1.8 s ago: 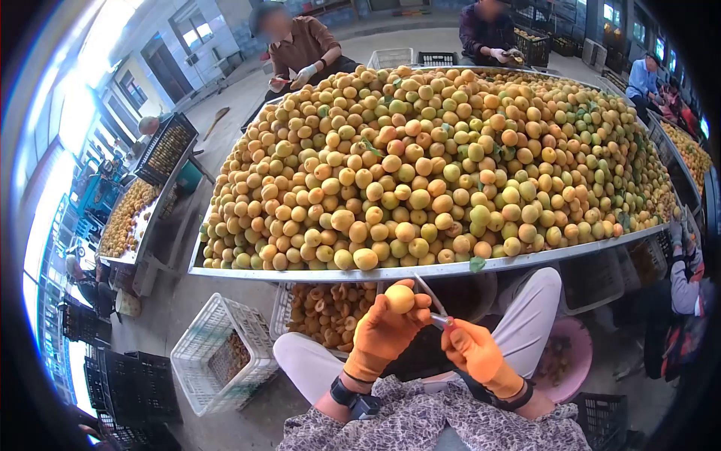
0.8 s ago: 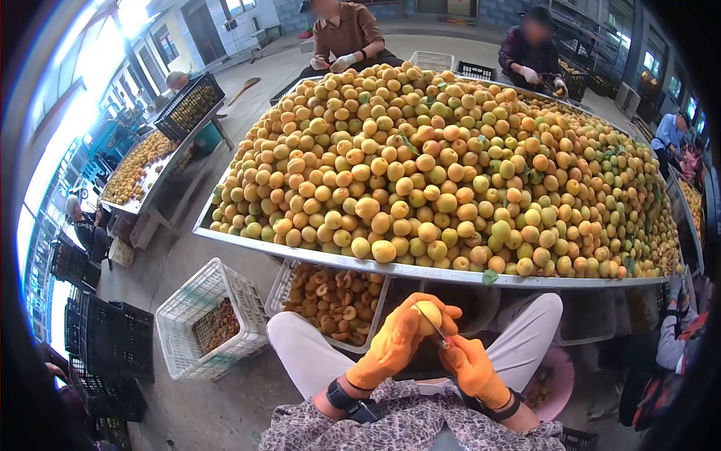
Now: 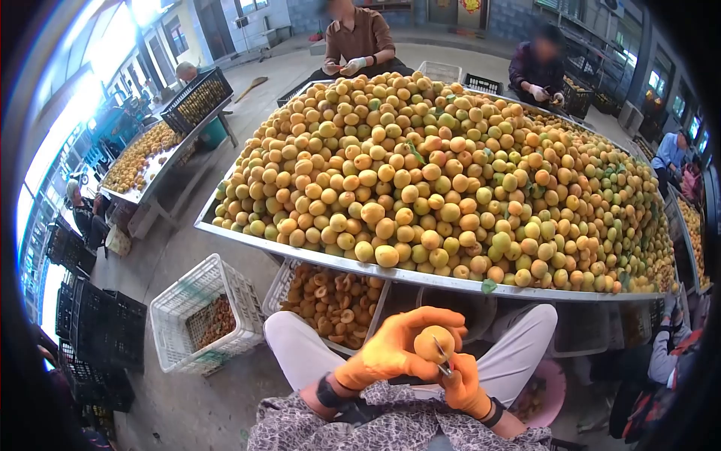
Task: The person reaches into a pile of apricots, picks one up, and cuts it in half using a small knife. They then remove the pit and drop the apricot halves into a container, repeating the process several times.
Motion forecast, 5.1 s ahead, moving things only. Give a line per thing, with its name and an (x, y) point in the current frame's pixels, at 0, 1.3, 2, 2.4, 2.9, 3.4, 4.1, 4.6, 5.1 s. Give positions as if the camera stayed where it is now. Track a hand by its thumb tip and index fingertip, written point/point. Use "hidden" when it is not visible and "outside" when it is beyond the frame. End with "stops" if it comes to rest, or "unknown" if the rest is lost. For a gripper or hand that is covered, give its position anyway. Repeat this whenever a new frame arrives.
red-handled curved knife: (445, 366) (448, 341) (442, 333) (481, 296) (462, 298) (433, 297) (432, 298) (494, 296) (469, 302)
yellow-orange apricot: (434, 344) (418, 315) (435, 340) (452, 321) (441, 332) (413, 327) (339, 303) hidden hidden
large yellow-orange apricot: (373, 212) (373, 212) (373, 212) (373, 212) (373, 212) (373, 212) (373, 212) (373, 211) (384, 232)
left hand: (437, 372)/(458, 320) (419, 334)/(424, 302) (447, 338)/(457, 317) (435, 312)/(443, 298) (340, 292)/(369, 318) (402, 347)/(409, 315) (347, 299)/(342, 278) (381, 220)/(383, 198) (389, 240)/(389, 213)
right hand: (442, 370)/(436, 374) (460, 352)/(464, 360) (428, 358)/(436, 326) (479, 315)/(447, 313) (462, 325)/(431, 322) (416, 317)/(403, 327) (422, 314)/(412, 307) (497, 308)/(479, 318) (478, 314)/(460, 322)

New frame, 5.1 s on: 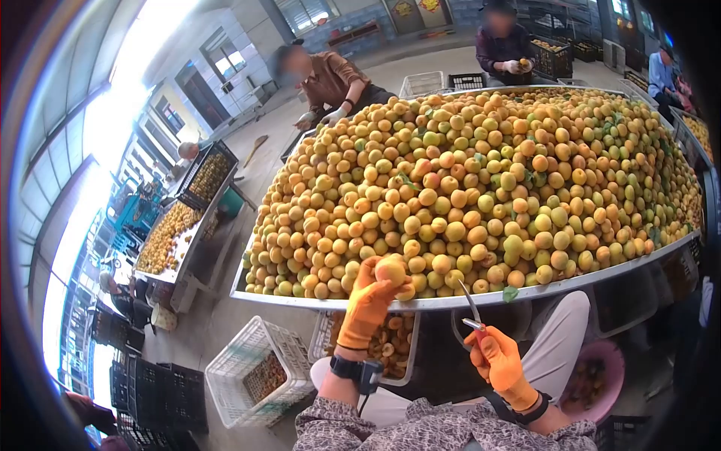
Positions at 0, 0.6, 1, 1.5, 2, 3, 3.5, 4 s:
red-handled curved knife: (475, 324) (432, 351) (436, 356) (440, 340) (457, 356) (456, 382) (461, 387) (473, 387)
large yellow-orange apricot: (390, 272) (415, 336) (417, 344) (418, 338) (407, 329) (431, 366) (435, 372) (444, 372)
left hand: (388, 283)/(385, 256) (384, 343)/(419, 318) (392, 350)/(418, 327) (405, 349)/(419, 320) (390, 347)/(406, 309) (414, 390)/(434, 338) (416, 404)/(449, 352) (421, 401)/(456, 345)
right hand: (485, 334)/(471, 343) (441, 366)/(432, 374) (440, 372)/(437, 369) (447, 352)/(433, 357) (469, 369)/(464, 382) (453, 389)/(449, 390) (459, 398)/(449, 383) (468, 391)/(453, 383)

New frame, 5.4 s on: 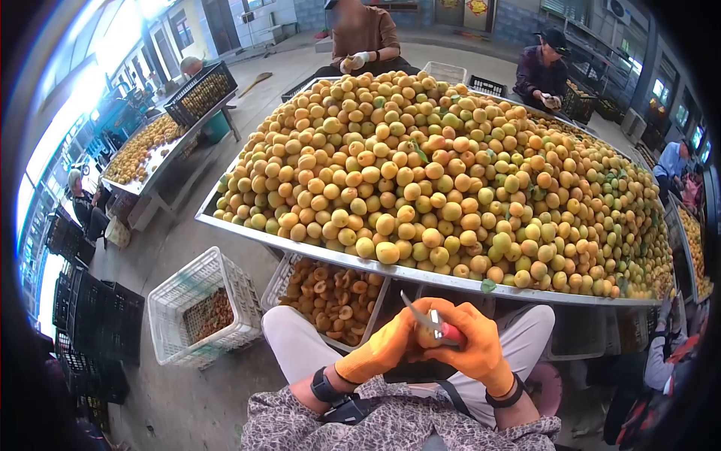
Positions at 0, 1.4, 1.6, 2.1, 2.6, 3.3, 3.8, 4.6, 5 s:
red-handled curved knife: (435, 325) (450, 308) (464, 331) (531, 310) (441, 302) (447, 304) (428, 322) (425, 327) (441, 335)
large yellow-orange apricot: (427, 333) (423, 338) (438, 352) hidden hidden hidden hidden hidden hidden
yellow-green apricot: (386, 253) (386, 253) (386, 253) (386, 253) (386, 253) (390, 262) (408, 308) (404, 314) (384, 292)
left hand: (426, 313)/(443, 313) (424, 325)/(422, 337) (445, 339)/(446, 343) (455, 300)/(461, 309) (347, 275)/(333, 253) (372, 251)/(393, 242) (388, 303)/(421, 292) (402, 311)/(409, 296) (359, 290)/(399, 275)
right hand: (426, 356)/(433, 306) (430, 333)/(414, 328) (439, 347)/(443, 339) (513, 319)/(511, 299) (428, 317)/(430, 304) (455, 320)/(439, 327) (439, 339)/(424, 347) (428, 337)/(418, 340) (452, 346)/(443, 363)

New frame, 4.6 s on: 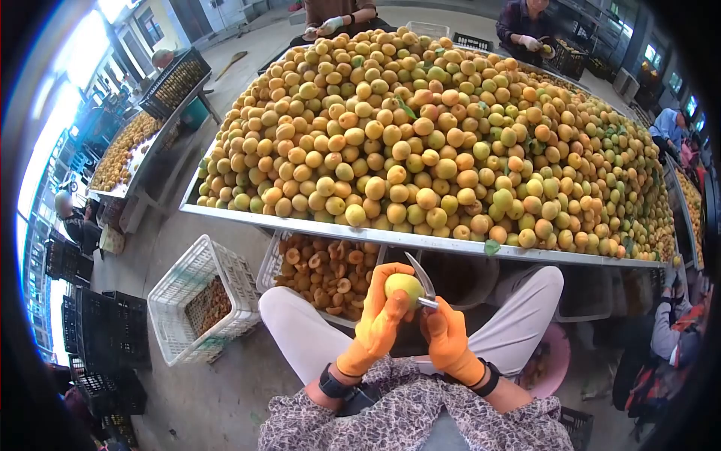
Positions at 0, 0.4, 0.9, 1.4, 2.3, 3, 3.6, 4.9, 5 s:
red-handled curved knife: (428, 301) (446, 311) (427, 312) (435, 324) hidden (462, 343) (421, 297) (393, 315) (396, 313)
yellow-green apricot: (403, 290) (378, 267) (400, 284) (410, 302) (441, 354) (433, 334) (417, 311) (387, 326) (387, 316)
left hand: (400, 288)/(407, 267) (347, 269)/(393, 246) (363, 272)/(421, 266) (387, 296)/(425, 278) (432, 402)/(469, 318) (433, 379)/(456, 303) (394, 284)/(427, 279) (371, 307)/(386, 286) (367, 301)/(383, 283)
right hand: (432, 314)/(421, 316) (460, 326)/(450, 341) (435, 329)/(433, 333) (431, 335)/(430, 333) (441, 360)/(420, 329) (452, 342)/(445, 329) (420, 338)/(420, 283) (378, 351)/(377, 299) (376, 338)/(379, 294)

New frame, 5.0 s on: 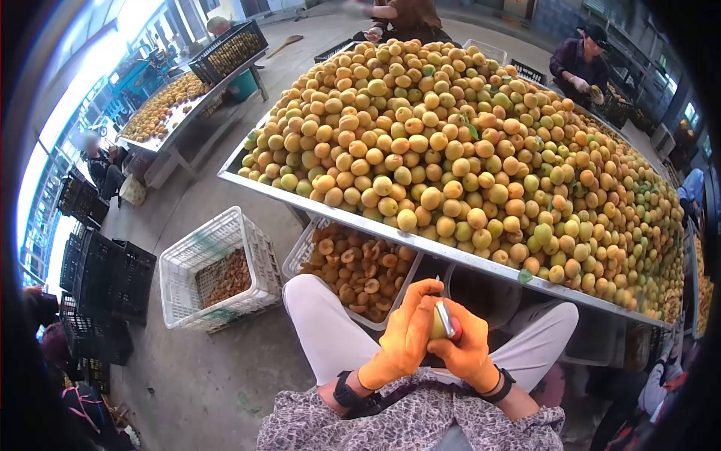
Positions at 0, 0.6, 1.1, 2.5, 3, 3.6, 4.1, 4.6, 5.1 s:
red-handled curved knife: (447, 321) (449, 290) (422, 326) (446, 275) (447, 283) (479, 293) (534, 358) (524, 372) (520, 381)
yellow-green apricot: (437, 324) (432, 316) (414, 332) (431, 305) (429, 321) (430, 327) (443, 340) (445, 358) (439, 374)
left hand: (425, 306)/(440, 291) (423, 296)/(433, 286) (428, 323)/(436, 312) (401, 307)/(412, 288) (426, 349)/(433, 295) (443, 346)/(442, 304) (457, 360)/(462, 319) (459, 378)/(464, 349) (441, 392)/(456, 373)
right hand: (422, 343)/(434, 301) (434, 316)/(429, 300) (412, 345)/(414, 305) (452, 289)/(408, 304) (452, 312)/(413, 319) (471, 307)/(456, 320) (482, 346)/(485, 332) (479, 368)/(479, 354) (474, 386)/(464, 373)

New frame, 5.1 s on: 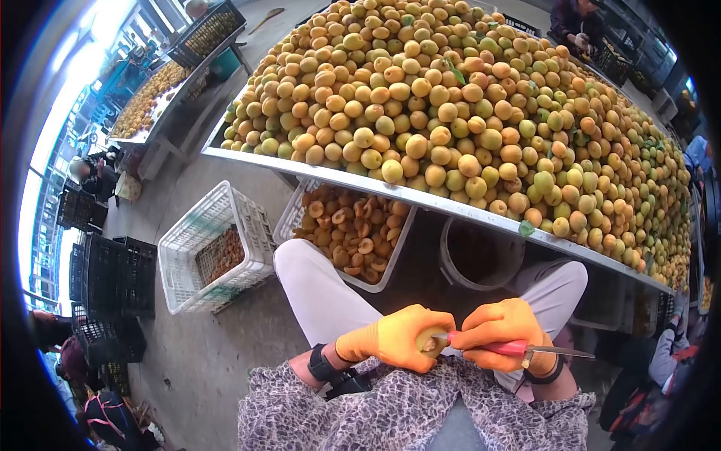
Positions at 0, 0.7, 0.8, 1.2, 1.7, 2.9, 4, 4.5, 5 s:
red-handled curved knife: (522, 351) (496, 343) (495, 334) (491, 331) (495, 338) (502, 317) (505, 301) (495, 328) (474, 360)
yellow-green apricot: (431, 341) (430, 367) (431, 367) (430, 367) (428, 364) (433, 297) (442, 297) (432, 310) (426, 319)
left hand: (434, 361)/(451, 338) (419, 382)/(436, 370) (417, 385)/(437, 371) (419, 383)/(433, 372) (422, 383)/(439, 367) (418, 265)/(450, 274) (440, 274)/(443, 283) (441, 281)/(442, 298) (443, 294)/(441, 321)
right hand: (469, 355)/(457, 340) (457, 367)/(447, 360) (454, 363)/(446, 359) (450, 353)/(447, 357) (445, 348)/(443, 356) (473, 298)/(459, 299) (470, 282)/(457, 292) (457, 310)/(445, 317) (436, 341)/(432, 335)

